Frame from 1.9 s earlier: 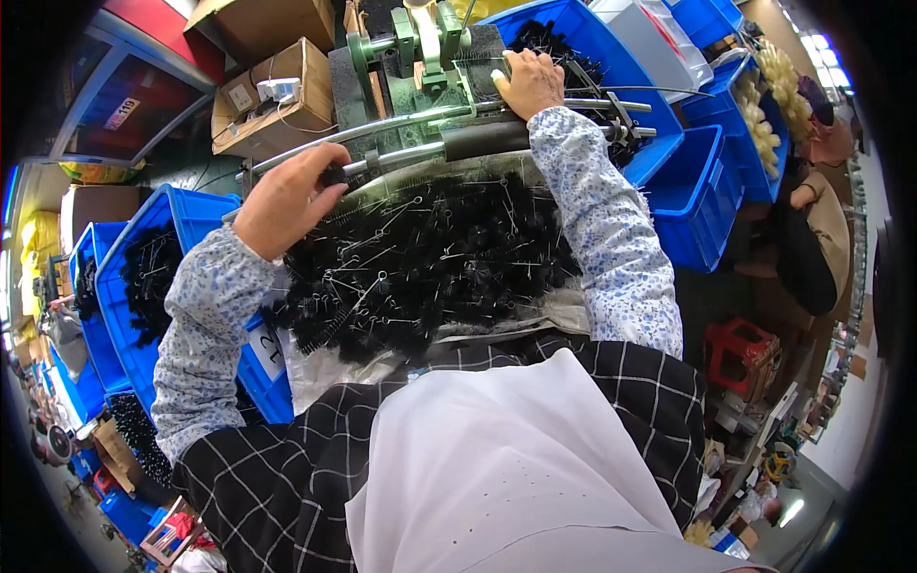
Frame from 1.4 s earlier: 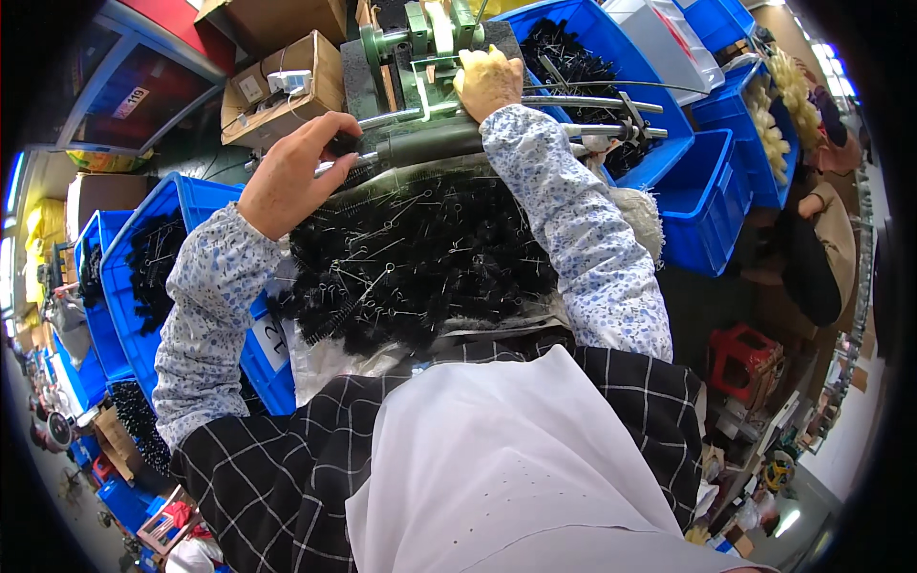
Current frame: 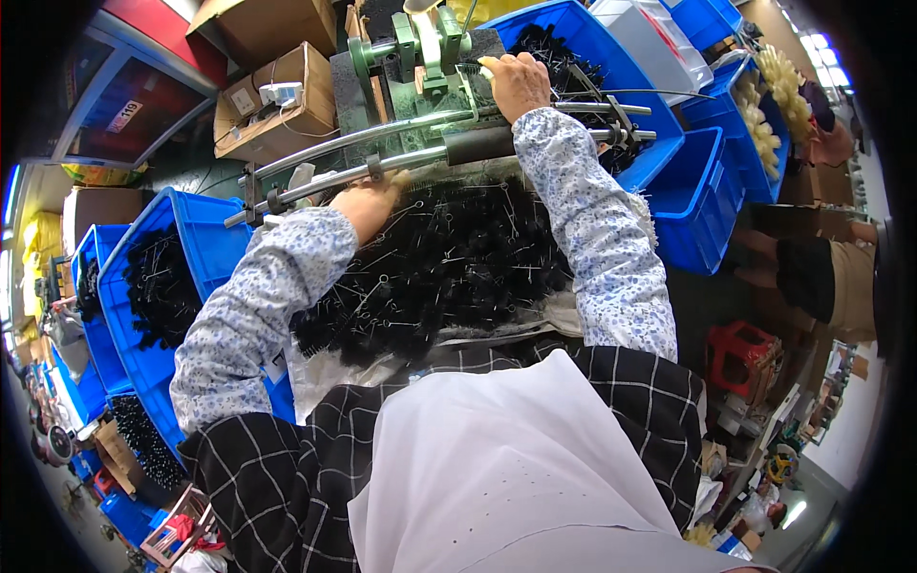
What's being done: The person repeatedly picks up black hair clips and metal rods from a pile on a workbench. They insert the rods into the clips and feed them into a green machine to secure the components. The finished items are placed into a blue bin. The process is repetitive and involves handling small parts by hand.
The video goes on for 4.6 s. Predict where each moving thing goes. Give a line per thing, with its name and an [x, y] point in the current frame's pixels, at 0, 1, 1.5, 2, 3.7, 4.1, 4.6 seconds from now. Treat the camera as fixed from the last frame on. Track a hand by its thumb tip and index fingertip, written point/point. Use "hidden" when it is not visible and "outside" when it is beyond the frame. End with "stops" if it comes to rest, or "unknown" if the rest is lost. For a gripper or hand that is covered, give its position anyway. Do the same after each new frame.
sliding machine carriage with black grip: [483, 145] [440, 151] [483, 153] [483, 153] [430, 154] [495, 144] [495, 144]
black wire-handled brush: [470, 66] [440, 69] [488, 66] hidden hidden hidden hidden
black wire-handled brush: hidden hidden [384, 171] [427, 139] [433, 71] [495, 62] hidden
black wire-handled brush: hidden hidden hidden hidden [350, 195] [368, 166] [454, 121]
left hand: [376, 201]/[404, 172] [400, 213]/[410, 198] [384, 175]/[385, 176] [416, 157]/[412, 129] [353, 209]/[353, 188] [360, 178]/[370, 150] [441, 132]/[442, 109]
right hand: [495, 72]/[486, 62] [461, 82]/[466, 74] [513, 67]/[515, 59] [470, 121]/[463, 106] [452, 81]/[458, 76] [520, 59]/[516, 56] [465, 135]/[456, 114]

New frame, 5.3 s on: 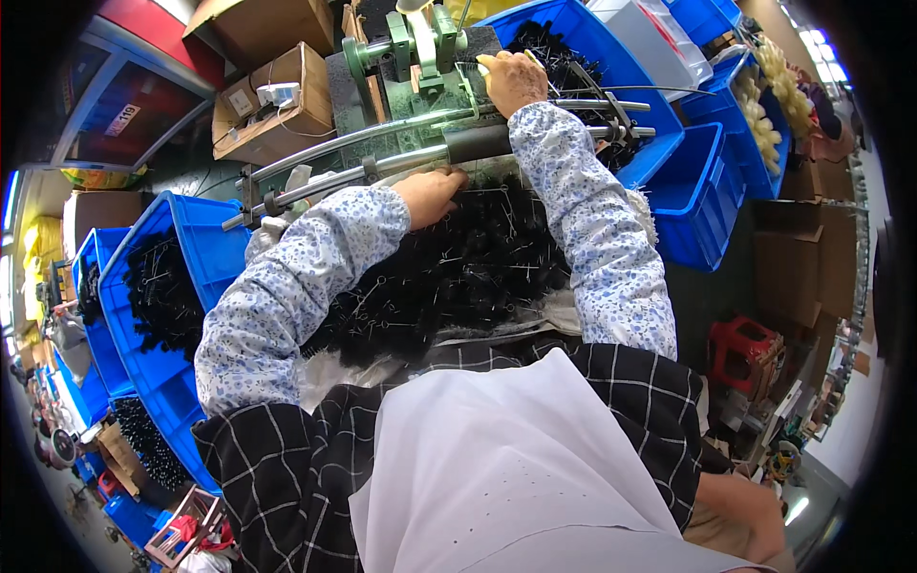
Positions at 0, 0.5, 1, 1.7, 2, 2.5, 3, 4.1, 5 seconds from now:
sliding machine carriage with black grip: [484, 142] [481, 142] [413, 154] [488, 143] [488, 143] [488, 143] [488, 143] [468, 145] [486, 141]
black wire-handled brush: [470, 63] [469, 56] [420, 70] [550, 40] hidden hidden hidden hidden hidden
black wire-handled brush: hidden [453, 200] [430, 194] [438, 151] [439, 130] [459, 60] [459, 61] [460, 62] [514, 47]
black wire-handled brush: hidden hidden hidden hidden hidden hidden [418, 193] [395, 182] [407, 162]
left hand: [449, 210]/[461, 181] [449, 210]/[458, 186] [423, 205]/[437, 183] [430, 160]/[437, 146] [435, 140]/[435, 118] [418, 228]/[425, 207] [416, 204]/[418, 190] [395, 195]/[397, 179] [395, 167]/[398, 153]
right hand: [484, 70]/[478, 63] [488, 73]/[495, 52] [443, 80]/[448, 72] [554, 45]/[551, 34] [449, 144]/[438, 130] [479, 63]/[474, 61] [484, 65]/[471, 58] [483, 75]/[488, 64] [538, 48]/[533, 42]

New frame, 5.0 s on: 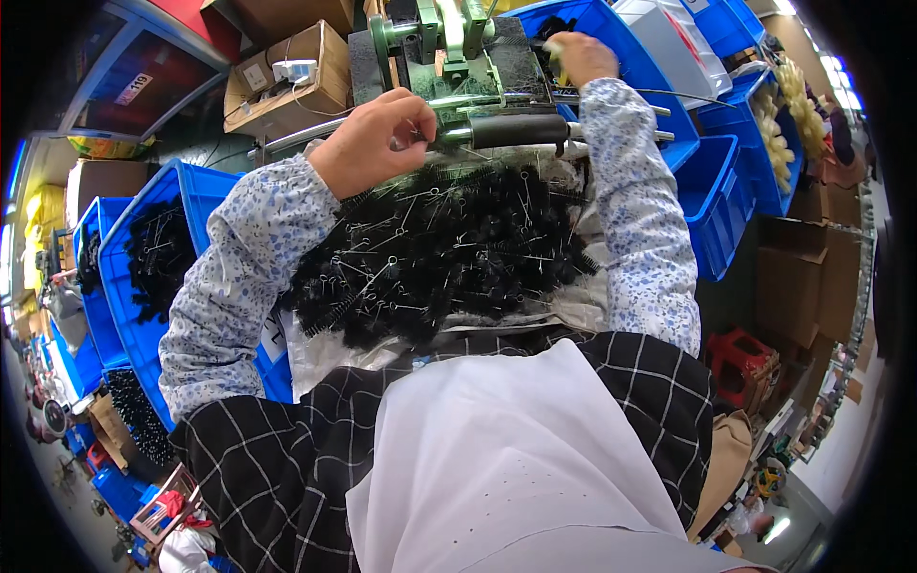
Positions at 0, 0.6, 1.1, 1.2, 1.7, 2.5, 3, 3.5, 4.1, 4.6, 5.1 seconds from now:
sliding machine carriage with black grip: [519, 130] [519, 130] [519, 130] [519, 130] [461, 133] [512, 130] [512, 130] [512, 130] [494, 129] [494, 129] [518, 129]
black wire-handled brush: [433, 142] [503, 55] [489, 47] [486, 45] [465, 51] hidden hidden hidden hidden hidden hidden
black wire-handled brush: hidden hidden hidden hidden [450, 206] [423, 126] [505, 58] [489, 52] [486, 51] [490, 52] hidden
black wire-handled brush: hidden hidden hidden hidden hidden hidden hidden hidden [425, 174] [419, 156] [456, 137]
left hand: [420, 145]/[424, 132] [434, 180]/[440, 157] [434, 201]/[444, 172] [437, 207]/[451, 175] [435, 223]/[442, 203] [435, 148]/[432, 133] [439, 177]/[449, 154] [426, 191]/[440, 163] [419, 181]/[434, 161] [419, 165]/[430, 144] [447, 143]/[452, 124]
right hand: [567, 45]/[562, 38] [525, 68]/[515, 54] [520, 57]/[505, 45] [515, 57]/[507, 42] [484, 65]/[488, 54] [577, 40]/[572, 34] [518, 69]/[514, 59] [510, 59]/[502, 48] [507, 65]/[512, 57] [512, 65]/[517, 59] [573, 42]/[577, 27]

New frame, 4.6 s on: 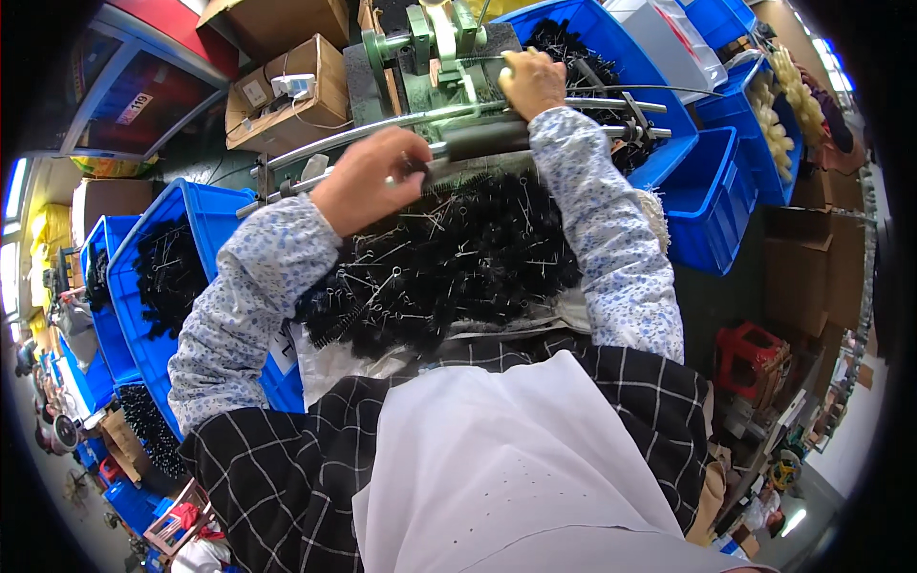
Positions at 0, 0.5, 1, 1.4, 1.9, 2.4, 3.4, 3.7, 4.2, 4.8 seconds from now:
sliding machine carriage with black grip: [487, 139] [510, 137] [510, 137] [510, 137] [497, 139] [486, 139] [505, 137] [505, 137] [505, 137] [483, 140]
black wire-handled brush: [415, 169] [451, 149] [496, 63] [483, 56] [489, 59] [480, 59] hidden hidden hidden hidden
black wire-handled brush: hidden hidden hidden hidden [481, 202] [440, 173] [500, 62] [488, 60] [496, 58] [476, 58]
black wire-handled brush: hidden hidden hidden hidden hidden hidden hidden hidden [421, 228] [399, 215]
left hand: [416, 178]/[425, 157] [442, 155]/[446, 136] [470, 190]/[478, 168] [481, 209]/[485, 181] [477, 218]/[494, 187] [441, 189]/[452, 165] [447, 220]/[453, 187] [438, 249]/[450, 231] [420, 245]/[423, 230] [403, 228]/[408, 217]
right hand: [504, 71]/[509, 65] [563, 44]/[566, 29] [515, 69]/[510, 64] [503, 63]/[494, 55] [509, 73]/[513, 59] [503, 69]/[507, 63] [516, 68]/[514, 63] [511, 64]/[504, 57] [516, 73]/[522, 51] [499, 71]/[504, 63]

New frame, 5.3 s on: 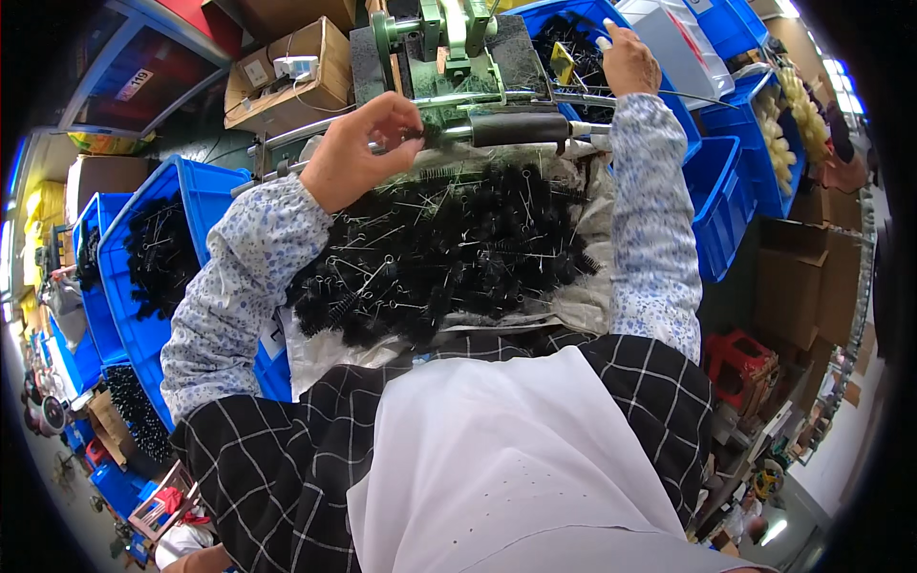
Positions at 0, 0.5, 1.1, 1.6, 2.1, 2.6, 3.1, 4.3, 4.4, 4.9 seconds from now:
sliding machine carriage with black grip: [519, 129] [519, 129] [519, 129] [469, 127] [501, 127] [509, 128] [509, 128] [465, 125] [488, 129] [510, 128]
black wire-handled brush: [418, 135] [501, 55] [486, 45] [468, 51] [494, 50] hidden hidden hidden hidden hidden
black wire-handled brush: hidden hidden hidden [436, 179] [422, 139] [450, 122] [491, 48] [456, 51] [484, 49] hidden
black wire-handled brush: hidden hidden hidden hidden hidden hidden hidden [461, 158] [444, 133] [466, 133]
left hand: [415, 151]/[415, 131] [440, 192]/[453, 157] [451, 216]/[451, 196] [442, 192]/[446, 173] [407, 152]/[412, 129] [452, 134]/[448, 115] [428, 193]/[434, 169] [458, 173]/[466, 145] [434, 148]/[444, 119] [453, 144]/[453, 117]
right hand: [589, 37]/[590, 27] [519, 66]/[512, 58] [508, 54]/[500, 43] [489, 62]/[495, 55] [515, 59]/[519, 52] [556, 48]/[562, 32] [512, 56]/[504, 45] [478, 64]/[483, 49] [503, 60]/[508, 51] [568, 42]/[571, 24]

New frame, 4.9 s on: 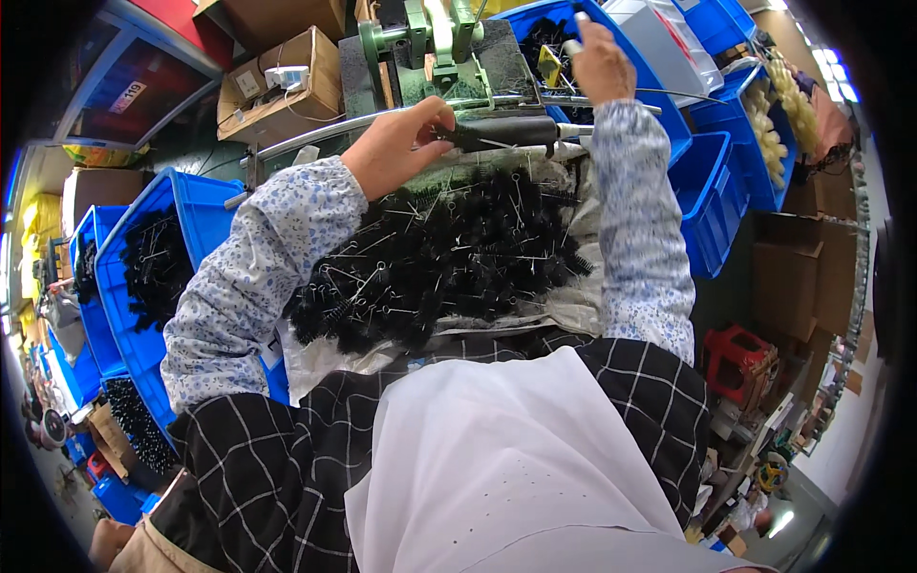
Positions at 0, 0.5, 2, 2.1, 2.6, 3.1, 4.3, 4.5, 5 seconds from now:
sliding machine carriage with black grip: [509, 132] [509, 132] [492, 134] [506, 133] [506, 133] [506, 133] [443, 137] [496, 134] [500, 133]
black wire-handled brush: [461, 138] [492, 53] [487, 54] [500, 58] hidden hidden hidden hidden hidden
black wire-handled brush: hidden hidden hidden [413, 160] [457, 124] [487, 53] [447, 57] [491, 53] hidden
black wire-handled brush: hidden hidden hidden hidden hidden hidden [390, 136] [374, 136] [428, 129]
left hand: [448, 149]/[448, 122] [397, 196]/[421, 178] [412, 197]/[426, 177] [410, 180]/[418, 158] [445, 137]/[457, 112] [351, 222]/[361, 193] [395, 152]/[395, 126] [371, 150]/[376, 123] [421, 142]/[419, 117]
right hand: [564, 46]/[568, 28] [518, 63]/[511, 52] [508, 66]/[514, 59] [526, 59]/[526, 52] [509, 78]/[506, 66] [509, 60]/[502, 49] [470, 67]/[475, 62] [511, 65]/[516, 56] [525, 65]/[525, 51]

